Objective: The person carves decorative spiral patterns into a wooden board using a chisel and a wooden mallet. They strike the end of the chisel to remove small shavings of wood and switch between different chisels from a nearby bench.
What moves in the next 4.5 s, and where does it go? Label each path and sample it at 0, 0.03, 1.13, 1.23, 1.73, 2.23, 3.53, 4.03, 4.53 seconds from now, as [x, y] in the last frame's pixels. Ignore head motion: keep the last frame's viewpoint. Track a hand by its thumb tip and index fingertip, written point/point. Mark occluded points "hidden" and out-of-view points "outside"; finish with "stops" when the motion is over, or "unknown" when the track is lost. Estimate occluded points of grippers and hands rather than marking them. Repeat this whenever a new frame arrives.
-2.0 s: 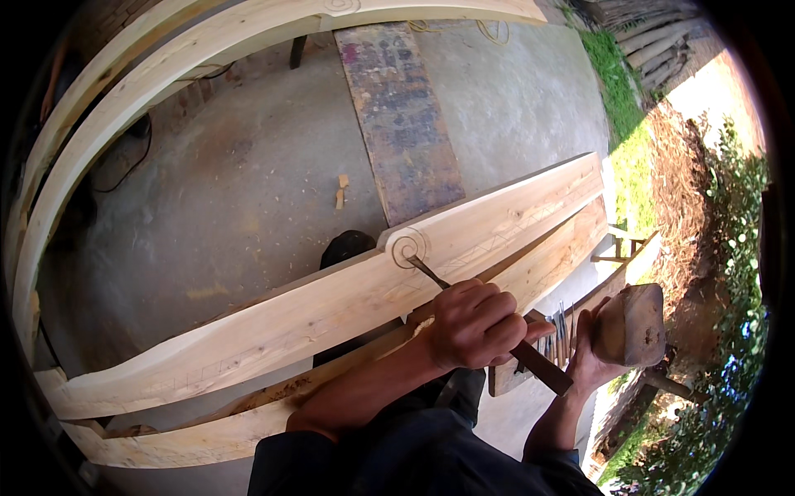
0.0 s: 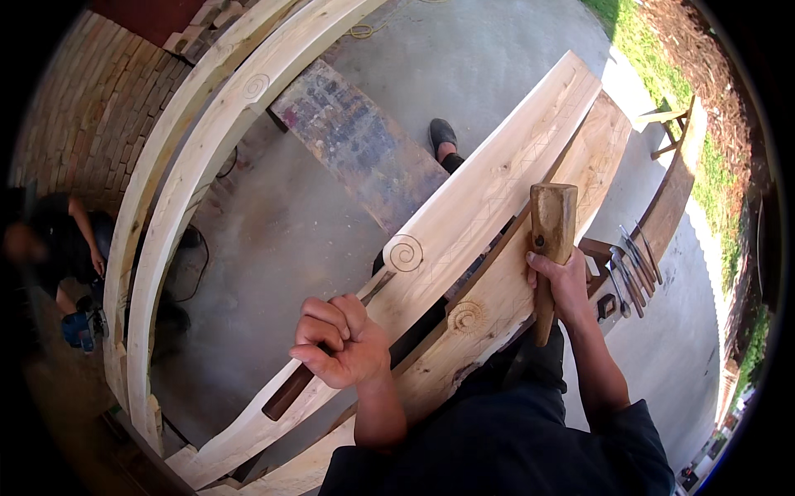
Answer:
wooden mallet: [550, 248] [549, 249] [540, 249] [534, 247] [325, 173] [493, 185] [549, 248] [545, 232] [573, 182]
chisel with dark brown handle: [325, 348] [324, 346] [340, 322] [342, 311] [358, 268] [376, 281] [454, 346] [444, 339] [431, 267]
left hand: [283, 355]/[339, 349] [281, 355]/[337, 348] [310, 306]/[350, 320] [328, 285]/[354, 306] [378, 219]/[382, 233] [388, 224]/[385, 273] [508, 353]/[460, 344] [483, 297]/[447, 313] [451, 221]/[438, 263]
right hand: [531, 256]/[535, 254] [530, 257]/[534, 255] [520, 262]/[528, 255] [514, 261]/[523, 247] [434, 245]/[462, 165] [462, 184]/[456, 150] [526, 261]/[535, 236] [533, 252]/[544, 227] [612, 186]/[645, 117]

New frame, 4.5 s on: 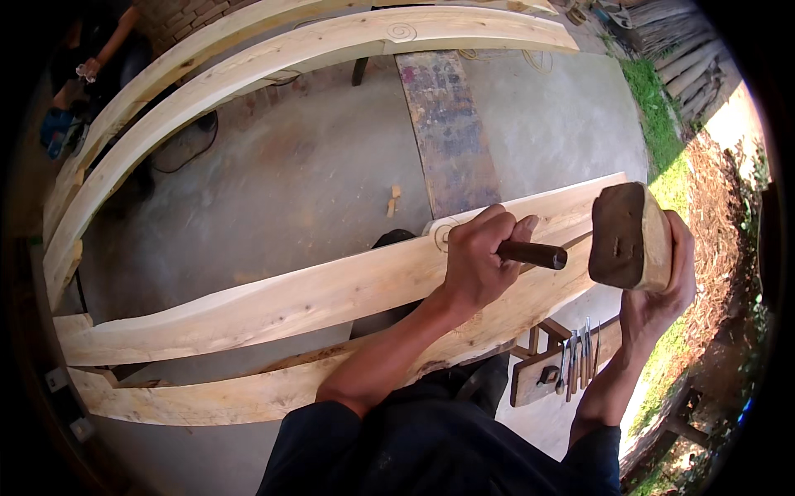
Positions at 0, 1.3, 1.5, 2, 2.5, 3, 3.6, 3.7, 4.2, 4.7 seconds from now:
wooden mallet: [631, 242] [552, 287] stops
chisel with dark brown handle: [503, 249] [507, 402] [532, 405] [604, 358] stops
left hand: [536, 225]/[506, 250] [488, 448]/[498, 424] [499, 442]/[519, 432] [460, 348]/[468, 345] [463, 345]/[469, 343] [461, 344]/[470, 343] [463, 344]/[471, 344] stops
right hand: [652, 253]/[684, 227] [523, 379]/[507, 388] [536, 381]/[523, 379] [604, 347]/[605, 342] [595, 346]/[595, 346] [594, 358]/[596, 359] [580, 369]/[582, 368] [581, 370]/[583, 368] [584, 363]/[584, 361] [596, 369]/[598, 368]

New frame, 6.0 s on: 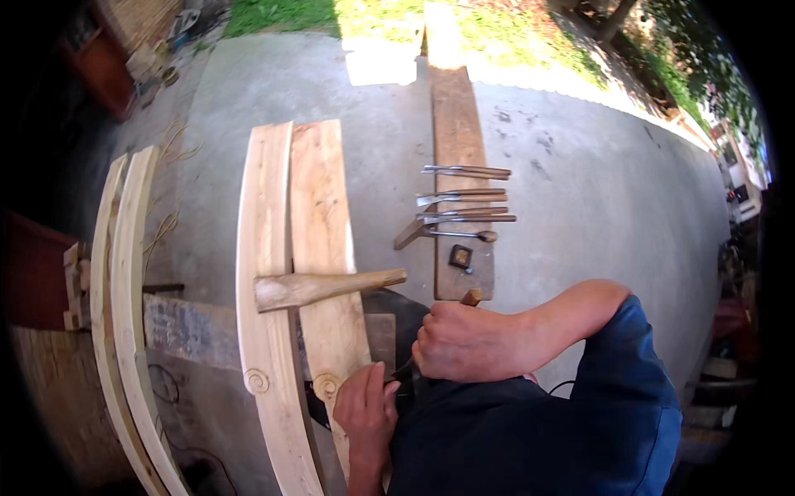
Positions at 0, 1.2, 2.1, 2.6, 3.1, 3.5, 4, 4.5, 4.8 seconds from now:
wooden mallet: [322, 286] [309, 281] [201, 377] [129, 428] [130, 437] [104, 445] [205, 366] [214, 367] [211, 376]
narrow chisel with long light-brown handle: [435, 335] [226, 431] [225, 433] [224, 433] [220, 436] [217, 438] [212, 440] [242, 450] [244, 454]
left hand: [394, 379]/[379, 366] [235, 406]/[235, 407] [240, 402]/[237, 404] [258, 394]/[242, 395] [265, 387]/[250, 387] [273, 387]/[241, 387] [230, 402]/[229, 401] [248, 409]/[247, 411] [250, 407]/[250, 409]
right hand: [446, 359]/[447, 346] [313, 299]/[294, 258] [223, 397]/[185, 364] [143, 413]/[104, 401] [145, 443]/[116, 430] [140, 439]/[110, 419] [228, 353]/[167, 346] [236, 356]/[178, 348] [231, 369]/[176, 359]

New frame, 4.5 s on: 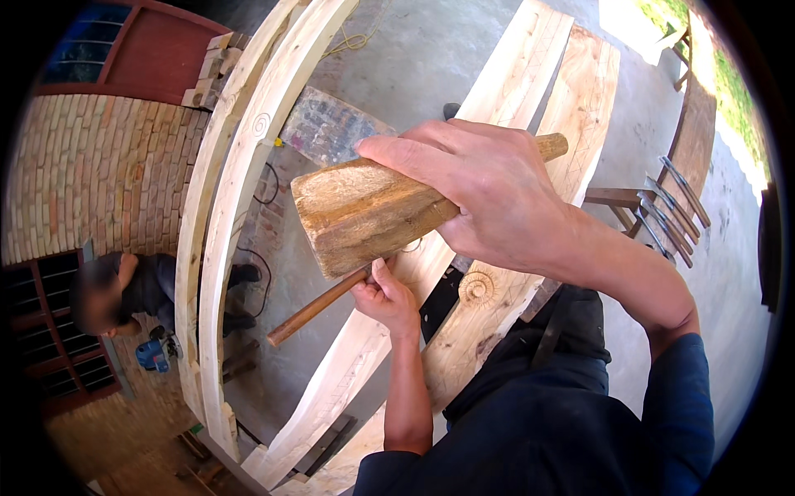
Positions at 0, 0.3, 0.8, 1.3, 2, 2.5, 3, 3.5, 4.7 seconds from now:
wooden mallet: [410, 201] [396, 210] [324, 255] [210, 388] [514, 210] [512, 207] [509, 207] [510, 208] [496, 154]
narrow chisel with long light-brown handle: [332, 295] [330, 299] [326, 314] [324, 300] [320, 282] [327, 270] [328, 268] [327, 266] [308, 277]
left hand: [374, 258]/[370, 259] [377, 258]/[374, 258] [403, 261]/[387, 260] [404, 262]/[389, 258] [358, 251]/[351, 251] [372, 245]/[366, 244] [373, 243]/[367, 243] [376, 242]/[372, 241] [347, 255]/[347, 252]
right hand: [437, 202]/[375, 153] [418, 214]/[361, 165] [325, 261]/[287, 231] [232, 331]/[219, 322] [499, 231]/[493, 194] [495, 228]/[491, 197] [494, 230]/[491, 199] [495, 230]/[491, 200] [497, 163]/[465, 119]

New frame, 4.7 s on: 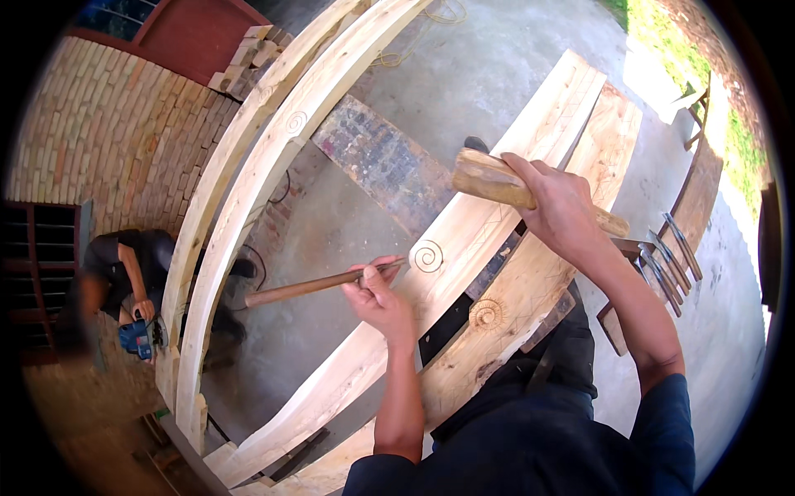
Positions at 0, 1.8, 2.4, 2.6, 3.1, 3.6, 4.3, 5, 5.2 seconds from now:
wooden mallet: [524, 192] [535, 222] [534, 225] [534, 224] [511, 223] [451, 177] [429, 138] [467, 185] [468, 188]
narrow chisel with long light-brown handle: [325, 281] [334, 252] [345, 244] [347, 242] [348, 241] [361, 237] [364, 236] [342, 245] [352, 237]
left hand: [368, 266]/[368, 263] [388, 250]/[387, 245] [399, 245]/[397, 243] [401, 246]/[399, 243] [402, 243]/[403, 240] [411, 243]/[412, 242] [412, 246]/[410, 245] [394, 246]/[397, 242] [403, 245]/[406, 241]
right hand: [526, 200]/[505, 156] [548, 267]/[539, 273] [515, 240]/[518, 192] [516, 241]/[515, 190] [500, 198]/[487, 194] [451, 218]/[441, 158] [355, 155]/[349, 149] [483, 186]/[431, 126] [479, 189]/[431, 132]

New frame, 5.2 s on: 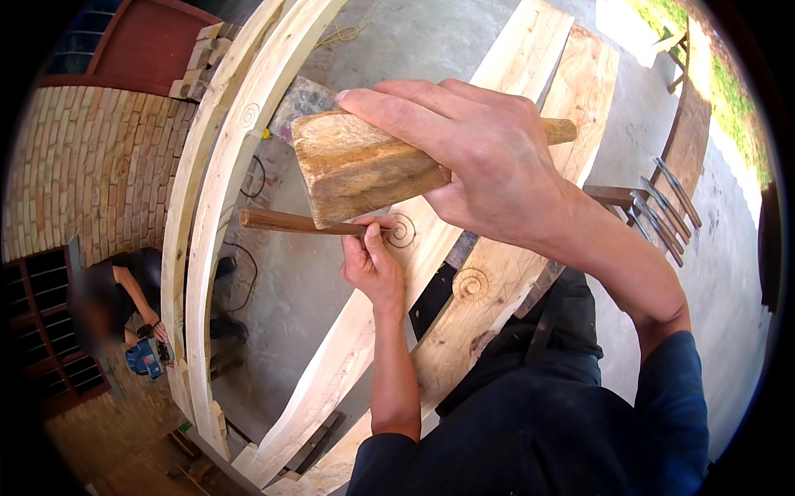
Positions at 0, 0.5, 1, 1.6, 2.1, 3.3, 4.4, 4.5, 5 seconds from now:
wooden mallet: [412, 157] [403, 164] [386, 160] [319, 128] [372, 130] [361, 148] [378, 146] [374, 148] [354, 153]
narrow chisel with long light-brown handle: [317, 224] [323, 223] [339, 224] [338, 216] [332, 226] [333, 228] [332, 231] [335, 230] [344, 229]
left hand: [370, 224]/[374, 219] [375, 223]/[380, 220] [379, 222]/[384, 222] [387, 220]/[385, 218] [368, 228]/[368, 224] [372, 224]/[375, 224] [372, 225]/[379, 223] [378, 225]/[382, 225] [388, 224]/[388, 225]
right hand: [429, 156]/[352, 104] [401, 173]/[350, 112] [391, 151]/[338, 113] [306, 118]/[285, 87] [324, 148]/[295, 126] [334, 147]/[305, 120] [369, 132]/[330, 114] [368, 130]/[324, 112] [335, 141]/[306, 120]

